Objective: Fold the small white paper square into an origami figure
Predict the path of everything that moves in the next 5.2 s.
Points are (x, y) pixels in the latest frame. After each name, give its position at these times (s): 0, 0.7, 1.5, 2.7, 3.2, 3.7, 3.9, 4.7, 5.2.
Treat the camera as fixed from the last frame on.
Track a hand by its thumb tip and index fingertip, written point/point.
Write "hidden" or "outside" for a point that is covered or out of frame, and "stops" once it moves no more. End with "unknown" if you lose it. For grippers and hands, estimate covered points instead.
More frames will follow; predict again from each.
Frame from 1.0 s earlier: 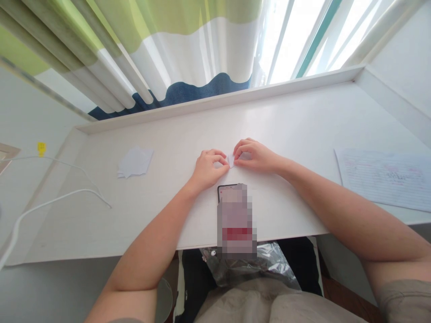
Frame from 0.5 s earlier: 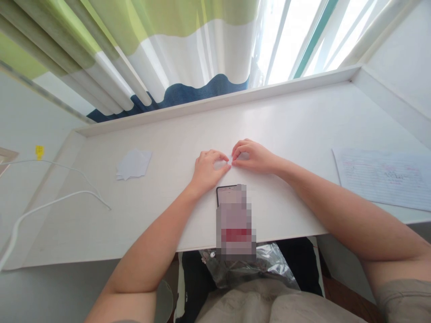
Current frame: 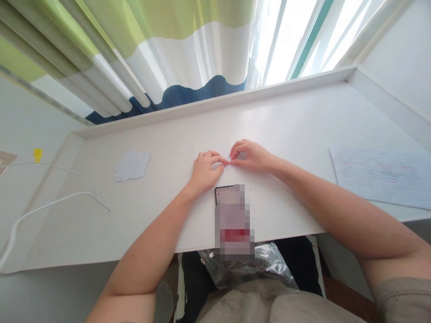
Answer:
right hand: (231, 162)/(232, 165) (231, 161)/(231, 161) (232, 158)/(232, 155) (232, 160)/(231, 162) (237, 159)/(233, 165) (239, 160)/(231, 160) (238, 162)/(235, 165) (236, 164)/(229, 165) (238, 164)/(227, 163)

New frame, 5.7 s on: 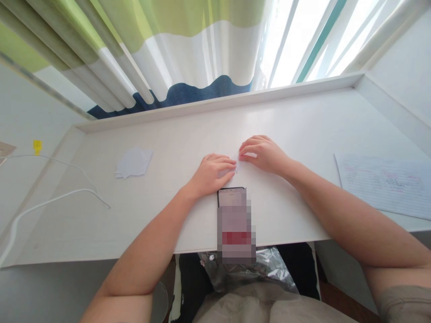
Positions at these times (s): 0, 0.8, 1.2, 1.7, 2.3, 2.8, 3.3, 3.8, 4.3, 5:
left hand: (231, 173)/(237, 173) (231, 176)/(238, 174) (231, 173)/(235, 174) (230, 175)/(234, 175) (233, 160)/(233, 158) (234, 168)/(232, 166) (232, 172)/(233, 174) (232, 175)/(234, 177) (230, 179)/(232, 181) (227, 170)/(235, 172)
right hand: (240, 157)/(239, 161) (239, 166)/(236, 168) (238, 166)/(236, 169) (237, 167)/(232, 165) (240, 165)/(235, 162) (238, 166)/(232, 165) (243, 169)/(239, 169) (241, 176)/(243, 178) (240, 175)/(239, 173) (239, 165)/(236, 168)

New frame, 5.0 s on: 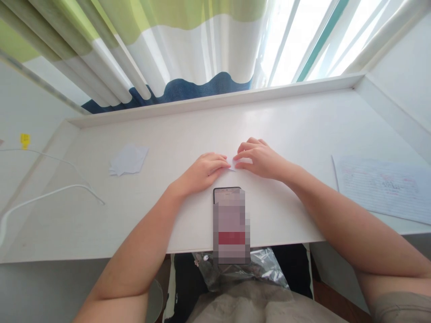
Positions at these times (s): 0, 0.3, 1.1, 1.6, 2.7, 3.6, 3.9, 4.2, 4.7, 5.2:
left hand: (223, 169)/(232, 171) (228, 171)/(229, 174) (229, 170)/(228, 175) (229, 172)/(230, 174) (231, 165)/(230, 168) (232, 164)/(229, 166) (232, 163)/(231, 166) (233, 163)/(231, 166) (232, 162)/(231, 165) (226, 159)/(231, 161)
right hand: (236, 165)/(233, 167) (236, 166)/(234, 172) (236, 171)/(237, 176) (234, 171)/(236, 175) (235, 171)/(233, 168) stops

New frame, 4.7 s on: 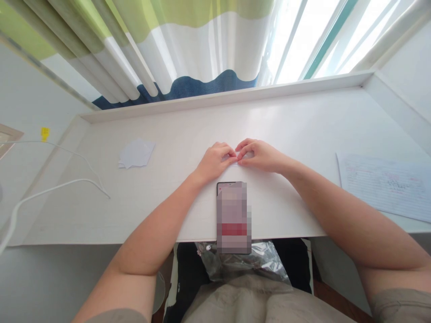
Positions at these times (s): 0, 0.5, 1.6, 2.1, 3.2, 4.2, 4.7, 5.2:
small white folded paper: (236, 157) (234, 160) (231, 161) (229, 161) (228, 160) (227, 161) stops
left hand: (236, 158)/(235, 161) (230, 155)/(235, 157) (227, 157)/(229, 155) (222, 158)/(228, 156) (226, 160)/(228, 159) (224, 160)/(222, 163) (224, 159)/(222, 161) (225, 159)/(226, 162)
right hand: (239, 163)/(237, 165) (239, 163)/(237, 165) (232, 161)/(236, 161) (232, 160)/(236, 162) (231, 161)/(230, 164) (229, 163)/(230, 163) (230, 164)/(230, 164) (235, 165)/(231, 168)

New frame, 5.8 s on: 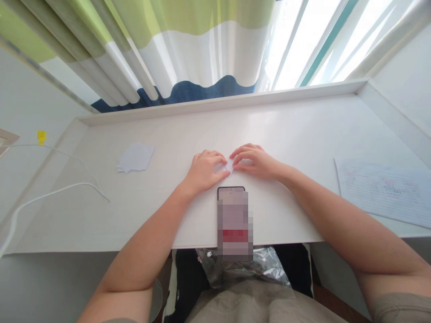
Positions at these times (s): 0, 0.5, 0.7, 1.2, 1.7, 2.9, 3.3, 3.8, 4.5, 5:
left hand: (228, 171)/(227, 168) (229, 172)/(229, 173) (230, 172)/(229, 174) (229, 173)/(228, 173) (231, 174)/(229, 175) (232, 174)/(230, 178) (234, 179)/(231, 182) (238, 185)/(231, 183) stops
right hand: (234, 167)/(234, 171) (233, 164)/(233, 167) (231, 165)/(233, 169) (233, 164)/(234, 166) (234, 162)/(234, 165) (233, 162)/(233, 165) (233, 160)/(233, 164) (232, 162)/(233, 165) (229, 162)/(235, 164) (230, 159)/(234, 162)

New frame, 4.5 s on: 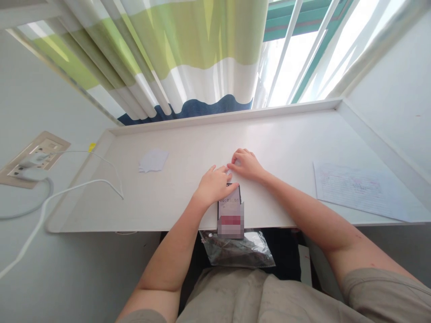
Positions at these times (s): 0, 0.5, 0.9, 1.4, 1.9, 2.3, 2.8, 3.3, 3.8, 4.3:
small white folded paper: (228, 170) (229, 171) (230, 170) (227, 173) (232, 169) (233, 161) (233, 158) (239, 153) (239, 154) (233, 157)
left hand: (237, 184)/(231, 184) (236, 183)/(230, 182) (236, 184)/(230, 183) (221, 164)/(224, 162) (235, 175)/(228, 175) (227, 165)/(226, 169) (228, 162)/(226, 165) (237, 154)/(236, 153) (239, 159)/(235, 157) (230, 159)/(232, 160)
right hand: (229, 165)/(233, 166) (229, 162)/(233, 165) (230, 157)/(234, 161) (231, 160)/(230, 163) (233, 163)/(234, 165) (237, 155)/(236, 154) (240, 159)/(234, 154) (238, 151)/(239, 153) (239, 154)/(237, 153) (237, 156)/(233, 155)

